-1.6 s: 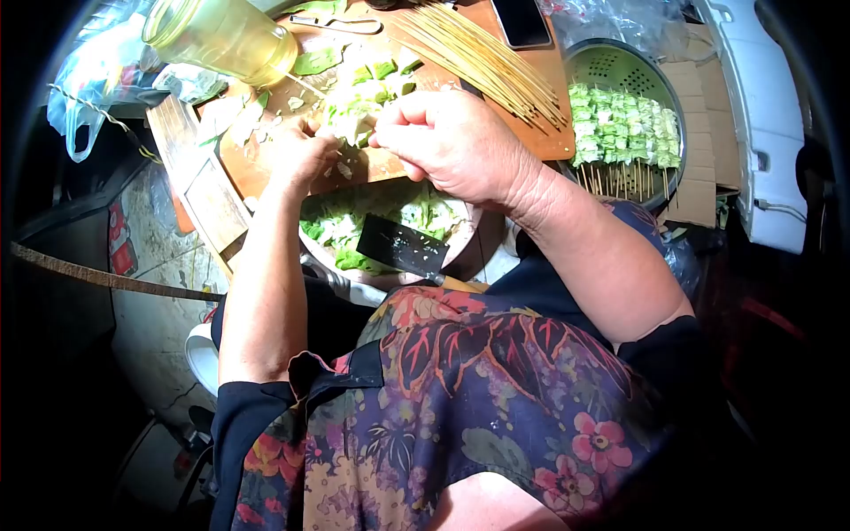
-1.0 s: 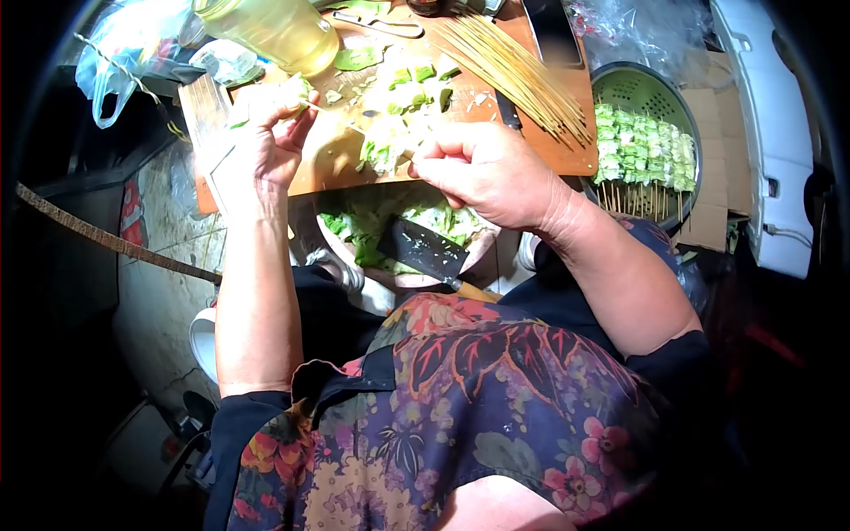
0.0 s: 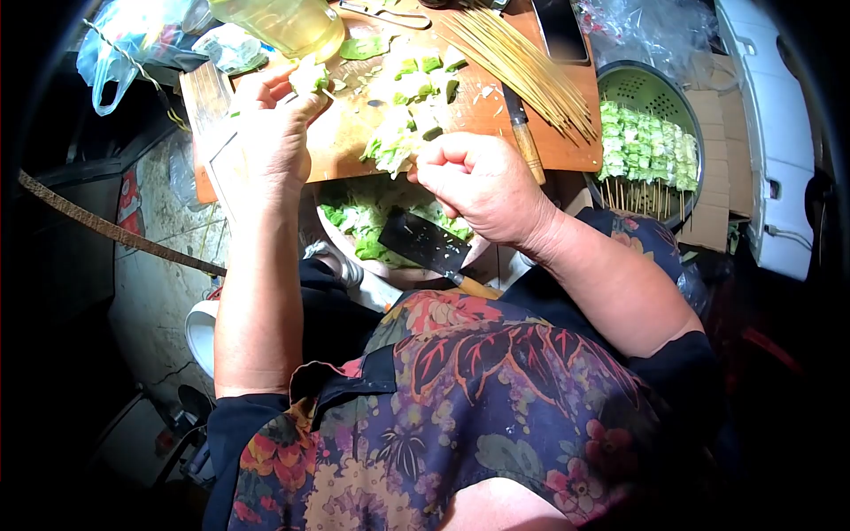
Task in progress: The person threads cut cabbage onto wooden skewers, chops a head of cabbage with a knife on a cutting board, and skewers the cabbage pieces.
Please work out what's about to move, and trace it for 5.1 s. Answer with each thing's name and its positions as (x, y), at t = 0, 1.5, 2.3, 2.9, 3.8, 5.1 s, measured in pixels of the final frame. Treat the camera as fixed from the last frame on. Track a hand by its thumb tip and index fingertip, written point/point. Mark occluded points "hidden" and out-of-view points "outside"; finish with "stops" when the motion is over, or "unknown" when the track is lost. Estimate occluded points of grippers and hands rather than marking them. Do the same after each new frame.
wooden skewer with cabbage: (377, 137) (373, 114) (360, 131) (368, 131) (365, 129) (402, 73)
cut cabbage piece: hidden hidden (289, 90) (320, 89) (346, 108) hidden
left hand: (318, 93)/(297, 68) (328, 95)/(336, 78) (271, 90)/(282, 92) (302, 90)/(301, 79) (315, 77)/(366, 79) (398, 114)/(387, 117)
right hand: (421, 174)/(420, 186) (423, 149)/(425, 161) (423, 165)/(423, 181) (423, 161)/(419, 172) (412, 169)/(414, 168) (456, 110)/(456, 118)

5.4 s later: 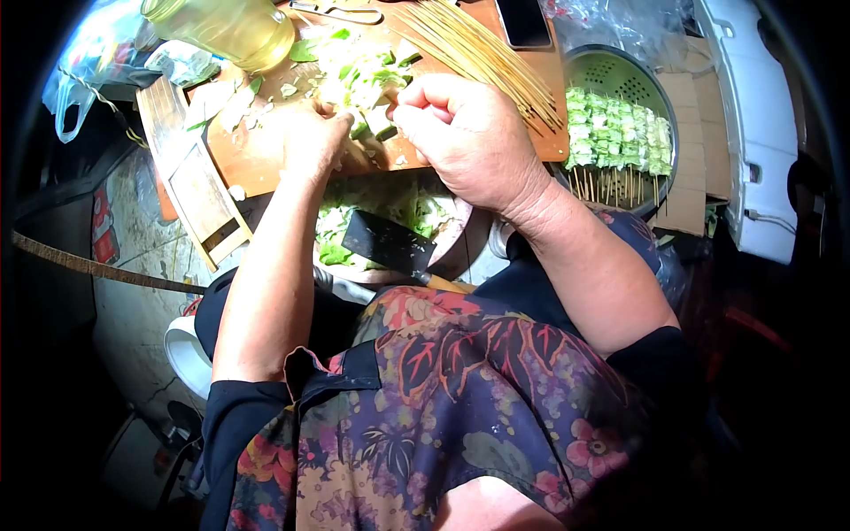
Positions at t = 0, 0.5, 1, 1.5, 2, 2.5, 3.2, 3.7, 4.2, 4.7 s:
wooden skewer with cabbage: (348, 72) (353, 69) (352, 70) (352, 72) (349, 78) (353, 95) (314, 133) (337, 129) (339, 108) (354, 64)
cut cabbage piece: hidden hidden hidden hidden hidden (305, 95) (242, 79) (272, 73) (303, 74) hidden
left hand: (349, 119)/(340, 125) (382, 135)/(374, 124) (339, 105)/(336, 108) (349, 122)/(342, 120) (352, 122)/(346, 124) (313, 84)/(313, 83) (245, 83)/(234, 78) (253, 82)/(257, 60) (270, 78)/(275, 56) (331, 89)/(330, 85)
right hand: (403, 110)/(406, 117) (407, 114)/(407, 119) (416, 116)/(415, 122) (405, 118)/(408, 126) (403, 125)/(404, 132) (410, 137)/(408, 147) (380, 173)/(384, 178) (398, 175)/(402, 179) (395, 155)/(401, 162) (412, 114)/(411, 127)

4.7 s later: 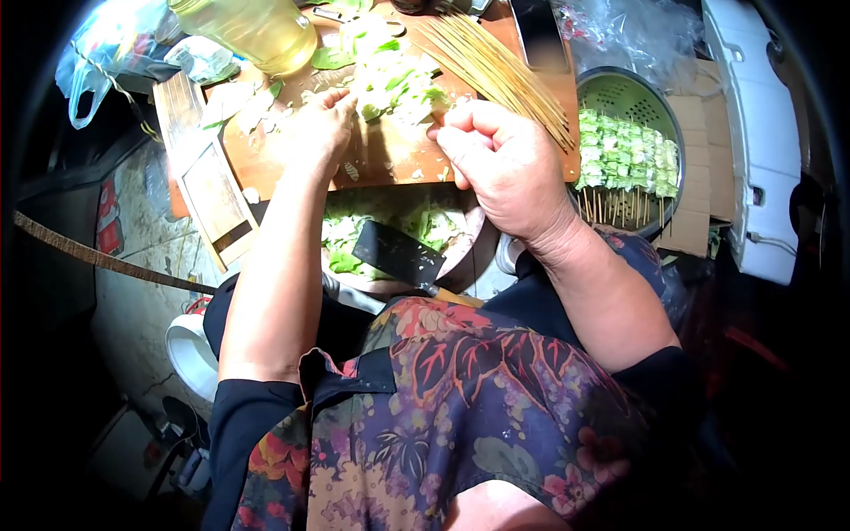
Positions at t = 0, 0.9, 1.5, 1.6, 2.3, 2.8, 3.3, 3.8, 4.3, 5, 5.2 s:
wooden skewer with cabbage: (389, 80) (366, 126) (351, 135) (354, 134) (354, 129) (348, 147) (328, 145) (515, 53) (617, 148) (609, 148) (608, 150)
cut cabbage piece: hidden (294, 87) (290, 78) (298, 75) (322, 99) hidden hidden hidden hidden hidden hidden
left hand: (354, 100)/(353, 95) (301, 86)/(299, 87) (294, 83)/(279, 72) (301, 84)/(285, 72) (307, 74)/(303, 72) (307, 97)/(319, 87) (279, 108)/(272, 86) (322, 110)/(320, 83) (370, 123)/(362, 93) (397, 116)/(395, 90) (395, 117)/(393, 91)
right hand: (442, 134)/(440, 146) (427, 174)/(428, 186) (409, 183)/(413, 192) (418, 185)/(417, 194) (403, 181)/(407, 190) (386, 193)/(395, 203) (389, 221)/(392, 208) (550, 167)/(545, 143) (618, 198)/(615, 188) (610, 193)/(605, 185) (613, 198)/(606, 192)

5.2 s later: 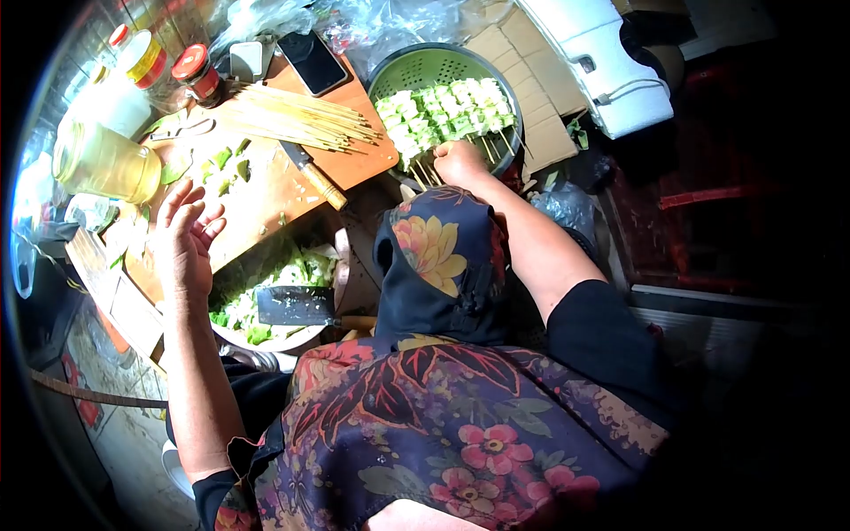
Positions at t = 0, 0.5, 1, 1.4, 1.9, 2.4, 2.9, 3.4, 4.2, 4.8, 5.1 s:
wooden skewer with cabbage: (420, 125) (401, 122) stops
wooden skewer with cabbage: hidden hidden hidden hidden (262, 121) (198, 199) (168, 208) (181, 193) (177, 142) (175, 184) (170, 192)
cut cabbage piece: hidden hidden hidden hidden hidden (159, 191) (142, 192) (190, 190) hidden hidden hidden
left hand: (188, 201)/(189, 183) (178, 200)/(176, 190) (214, 184)/(210, 190) (211, 190)/(207, 194) (194, 206)/(192, 201) (156, 197)/(158, 197) (140, 192)/(142, 194) (184, 195)/(184, 183) (200, 176)/(200, 184) (149, 175)/(150, 173) (139, 181)/(139, 175)
right hand: (444, 162)/(437, 162) (407, 143)/(402, 132) (263, 173)/(262, 161) (306, 142)/(303, 139) (297, 143)/(305, 137) (238, 206)/(248, 202) (208, 225)/(216, 223) (205, 188)/(215, 198) (209, 154)/(214, 162) (202, 191)/(212, 195) (196, 202)/(205, 203)

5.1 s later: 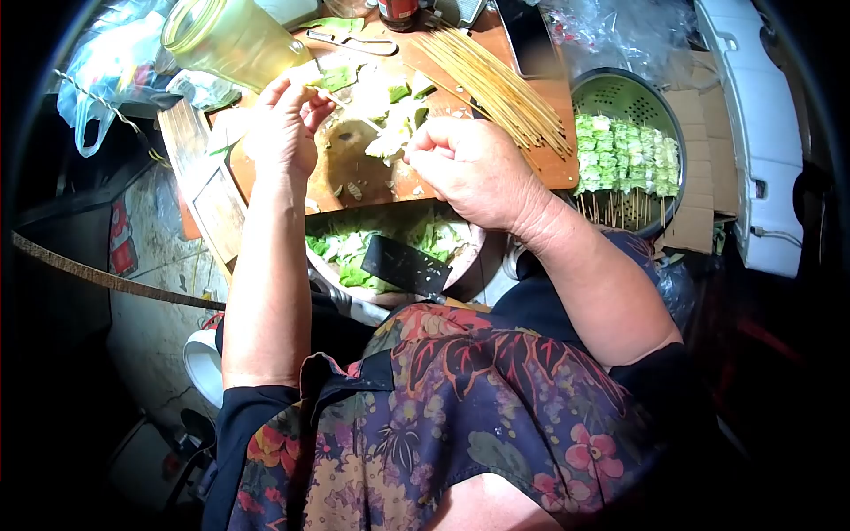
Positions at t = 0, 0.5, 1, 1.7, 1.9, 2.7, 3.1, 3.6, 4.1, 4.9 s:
wooden skewer with cabbage: (373, 126) (382, 120) (393, 103) (415, 62) (408, 60) (370, 113) (373, 109) (388, 102) (402, 67) (404, 60)
cut cabbage piece: (305, 77) (326, 71) (376, 93) hidden hidden hidden hidden hidden hidden hidden
cut cabbage piece: hidden hidden hidden hidden hidden (312, 68) (323, 67) (367, 84) hidden hidden
left hand: (304, 83)/(302, 74) (320, 72)/(312, 61) (354, 91)/(368, 62) (390, 88)/(385, 95) (389, 94)/(380, 96) (306, 76)/(308, 67) (322, 75)/(313, 55) (347, 90)/(354, 72) (352, 86)/(355, 78) (407, 114)/(391, 112)
right hand: (413, 157)/(418, 160) (419, 159)/(421, 169) (434, 120)/(424, 132) (458, 95)/(443, 103) (447, 99)/(432, 107) (409, 149)/(411, 160) (410, 145)/(412, 157) (419, 137)/(421, 150) (445, 95)/(432, 109) (446, 97)/(433, 111)

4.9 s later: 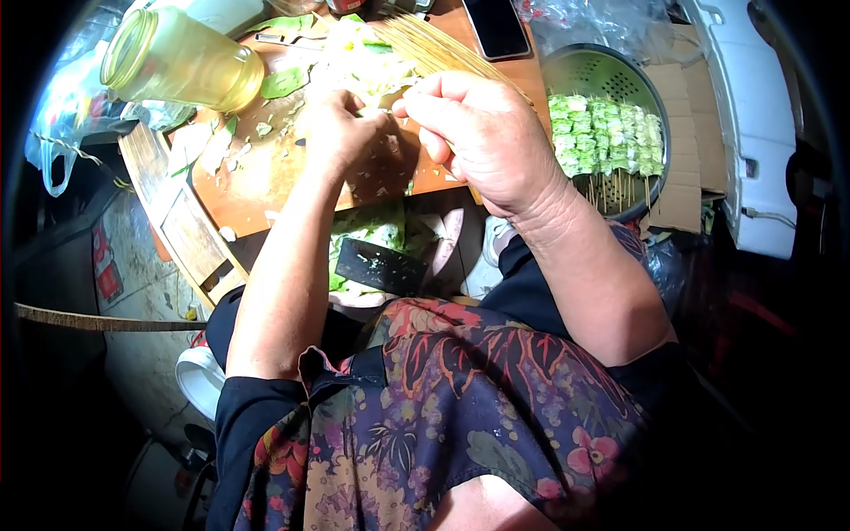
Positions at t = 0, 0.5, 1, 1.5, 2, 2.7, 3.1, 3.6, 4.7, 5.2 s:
wooden skewer with cabbage: (363, 61) (310, 125) (311, 122) (319, 126) (331, 107) (403, 37) (402, 41) (309, 126) (273, 184) (249, 200)
cut cabbage piece: hidden (251, 82) (257, 74) (265, 75) (302, 76) hidden hidden hidden hidden hidden
cut cabbage piece: hidden hidden hidden hidden hidden hidden hidden (250, 78) (230, 130) (223, 171)
left hand: (372, 111)/(355, 110) (244, 89)/(242, 82) (249, 84)/(237, 71) (249, 81)/(244, 65) (271, 81)/(276, 59) (377, 80)/(357, 73) (379, 77)/(368, 79) (248, 81)/(244, 69) (198, 137)/(193, 119) (177, 172)/(234, 144)
right hand: (413, 100)/(400, 115) (363, 161)/(362, 173) (359, 164)/(359, 176) (366, 167)/(364, 183) (377, 156)/(369, 168) (455, 82)/(429, 95) (453, 88)/(429, 101) (366, 164)/(360, 179) (347, 214)/(322, 214) (317, 252)/(319, 258)

